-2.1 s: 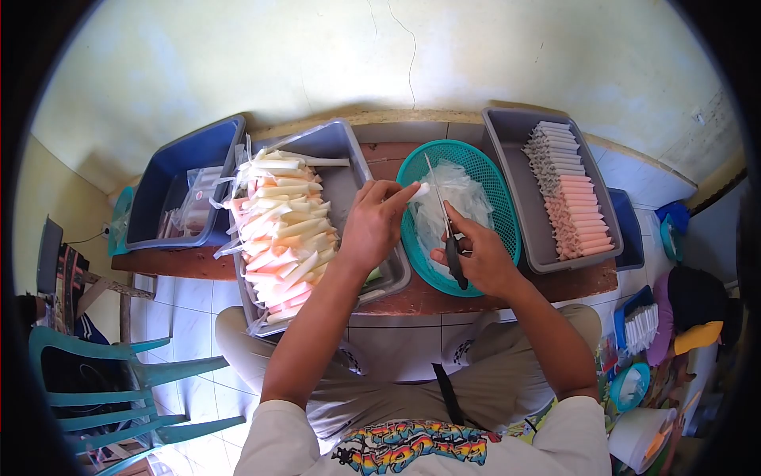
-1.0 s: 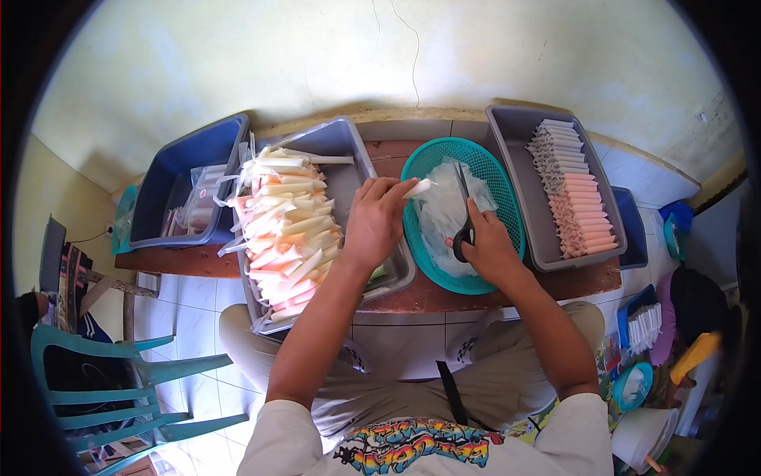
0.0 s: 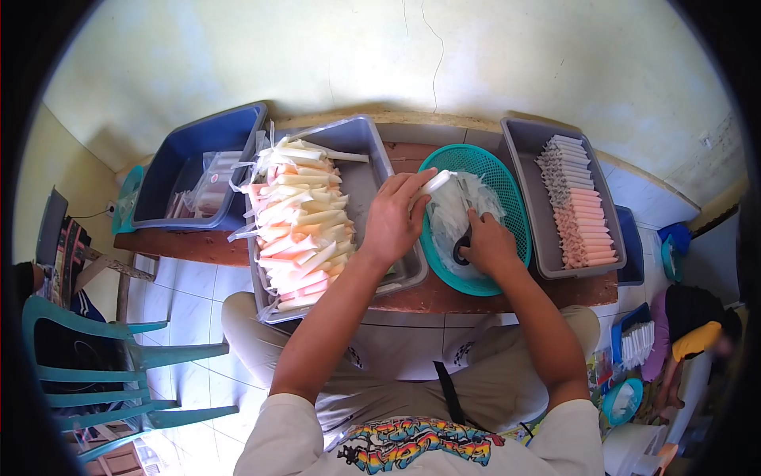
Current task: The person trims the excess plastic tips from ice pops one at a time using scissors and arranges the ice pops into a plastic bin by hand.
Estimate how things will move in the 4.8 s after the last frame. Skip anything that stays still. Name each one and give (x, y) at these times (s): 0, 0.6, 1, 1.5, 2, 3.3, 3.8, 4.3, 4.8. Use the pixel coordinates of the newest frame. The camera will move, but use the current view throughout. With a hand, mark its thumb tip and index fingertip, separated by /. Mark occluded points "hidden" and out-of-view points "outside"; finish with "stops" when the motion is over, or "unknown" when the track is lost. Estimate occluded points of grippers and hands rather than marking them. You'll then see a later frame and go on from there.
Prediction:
cream-white ice pop: (430, 186) (379, 163) (345, 154) (348, 159) (350, 164) (345, 164) hidden hidden hidden
left hand: (426, 199)/(435, 173) (381, 174)/(363, 137) (332, 157)/(324, 144) (320, 164)/(330, 154) (325, 177)/(335, 169) (324, 173)/(336, 163) (315, 168)/(330, 156) (288, 153)/(303, 139) (280, 156)/(286, 146)
right hand: (462, 253)/(474, 210) (401, 188)/(404, 165) (350, 166)/(352, 157) (365, 158)/(364, 156) (356, 155)/(361, 161) (348, 152)/(350, 160) (340, 161)/(340, 160) (322, 161)/(320, 154) (310, 159)/(308, 147)

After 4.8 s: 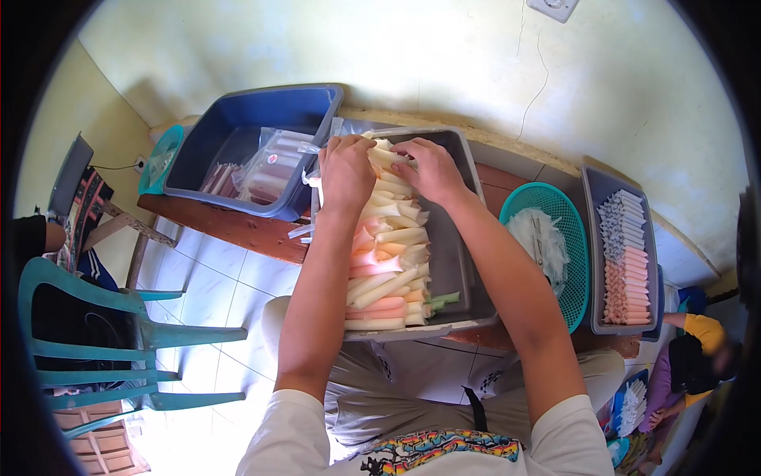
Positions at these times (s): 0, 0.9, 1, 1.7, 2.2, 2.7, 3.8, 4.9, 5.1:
black-handled scissors: (539, 252) (539, 252) (539, 252) (539, 252) (539, 252) (535, 266) (551, 275) (541, 279) (542, 281)
cream-white ice pop: (390, 156) (406, 136) (415, 136) (504, 209) (516, 240) (518, 240) (503, 222) (509, 241) (507, 240)
left hand: (362, 154)/(371, 144) (389, 132)/(386, 108) (397, 130)/(388, 103) (500, 220)/(501, 196) (515, 246)/(519, 225) (514, 247)/(524, 227) (490, 231)/(506, 212) (495, 245)/(511, 232) (494, 245)/(508, 231)
right hand: (395, 164)/(395, 150) (421, 153)/(423, 137) (428, 157)/(430, 139) (500, 243)/(511, 203) (535, 274)/(541, 251) (524, 293)/(544, 275) (536, 320)/(554, 257) (528, 315)/(539, 265) (531, 315)/(539, 268)

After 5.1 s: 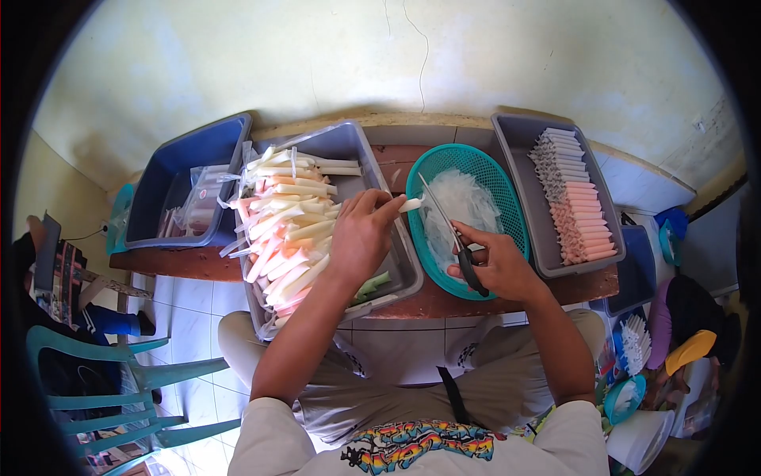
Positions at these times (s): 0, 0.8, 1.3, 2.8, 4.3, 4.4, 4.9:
black-handled scissors: (455, 238) (470, 223) (463, 226) (453, 212) stops
cream-white ice pop: (405, 207) (405, 197) (404, 198) (326, 151) (327, 178) stops
left hand: (394, 215)/(403, 198) (394, 207)/(403, 187) (393, 208)/(404, 186) (301, 157)/(299, 137) (308, 175)/(316, 173) stops
right hand: (447, 274)/(452, 226) (462, 253)/(473, 209) (462, 258)/(466, 216) (340, 157)/(339, 150) (341, 167)/(347, 176) (341, 168)/(347, 177) (337, 170)/(339, 171)

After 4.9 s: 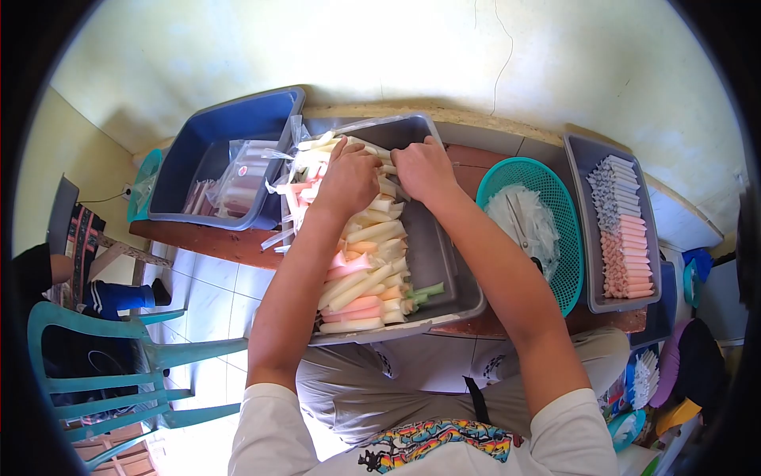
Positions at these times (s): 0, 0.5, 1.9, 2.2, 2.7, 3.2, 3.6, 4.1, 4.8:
black-handled scissors: (523, 236) (523, 236) (523, 236) (523, 236) (523, 236) (523, 236) (523, 236) (522, 247) (532, 255)
cream-white ice pop: (389, 171) hidden hidden (409, 179) stops
cream-white ice pop: hidden hidden (385, 161) (394, 157) (466, 198) (511, 224) (506, 221) (496, 220) (488, 208)
left hand: (370, 172)/(377, 167) (366, 175)/(377, 172) (376, 152)/(379, 137) (395, 157)/(403, 130) (462, 212)/(471, 180) (508, 239)/(518, 210) (506, 235)/(515, 209) (500, 230)/(508, 205) (490, 219)/(494, 195)
right hand: (402, 165)/(402, 166) (392, 182)/(390, 178) (390, 149)/(392, 139) (407, 148)/(404, 137) (485, 188)/(477, 186) (537, 214)/(530, 211) (534, 227)/(530, 215) (512, 278)/(530, 252) (525, 299)/(537, 248)

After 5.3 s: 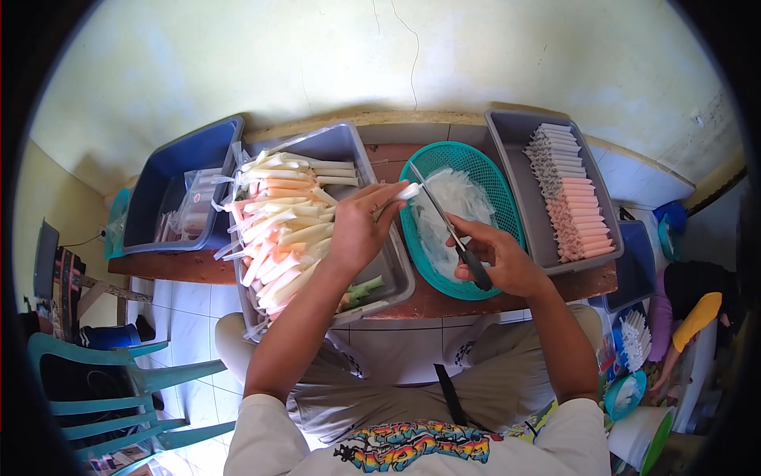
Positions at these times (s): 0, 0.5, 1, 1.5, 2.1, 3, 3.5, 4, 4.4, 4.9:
black-handled scissors: (454, 234) (452, 232) (452, 234) (467, 221) (456, 221) (448, 219) stops
cream-white ice pop: (401, 196) (403, 199) (404, 201) (397, 197) (390, 197) (312, 162) (323, 171) (324, 181) (324, 182) hidden
left hand: (401, 205)/(407, 181) (403, 208)/(409, 186) (402, 209)/(407, 190) (399, 207)/(402, 184) (394, 205)/(398, 174) (309, 156)/(297, 151) (303, 182)/(312, 168) (308, 191)/(314, 185) stops
right hand: (453, 278)/(447, 215) (449, 275)/(446, 211) (447, 273)/(446, 214) (452, 257)/(469, 204) (450, 256)/(456, 210) (326, 180)/(327, 156) (341, 167)/(341, 169) (337, 173)/(343, 180) (335, 174)/(339, 179) (340, 202)/(337, 193)

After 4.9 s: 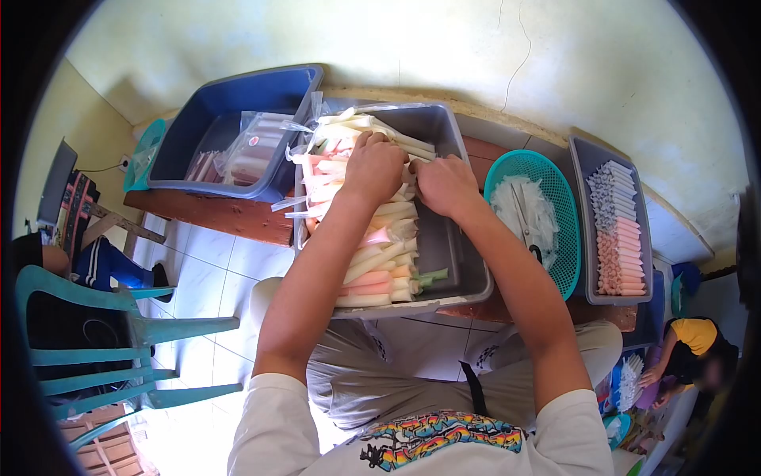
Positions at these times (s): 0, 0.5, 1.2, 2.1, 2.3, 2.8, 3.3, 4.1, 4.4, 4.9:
pale yellow ice pop: hidden hidden hidden hidden hidden hidden (311, 228) (341, 209) (392, 195) (450, 189)
left hand: (395, 166)/(401, 164) (400, 155)/(405, 151) (330, 157)/(335, 144) (311, 188)/(314, 171) (303, 222)/(305, 204) (304, 239)/(301, 224) (295, 240)/(295, 223) (328, 232)/(322, 212) (355, 221)/(356, 200) (417, 186)/(421, 168)
right hand: (423, 184)/(420, 174) (414, 173)/(416, 159) (361, 159)/(359, 139) (350, 180)/(345, 164) (333, 219)/(328, 208) (322, 245)/(317, 238) (320, 256)/(315, 245) (364, 197)/(364, 190) (431, 183)/(434, 174) (482, 208)/(482, 186)

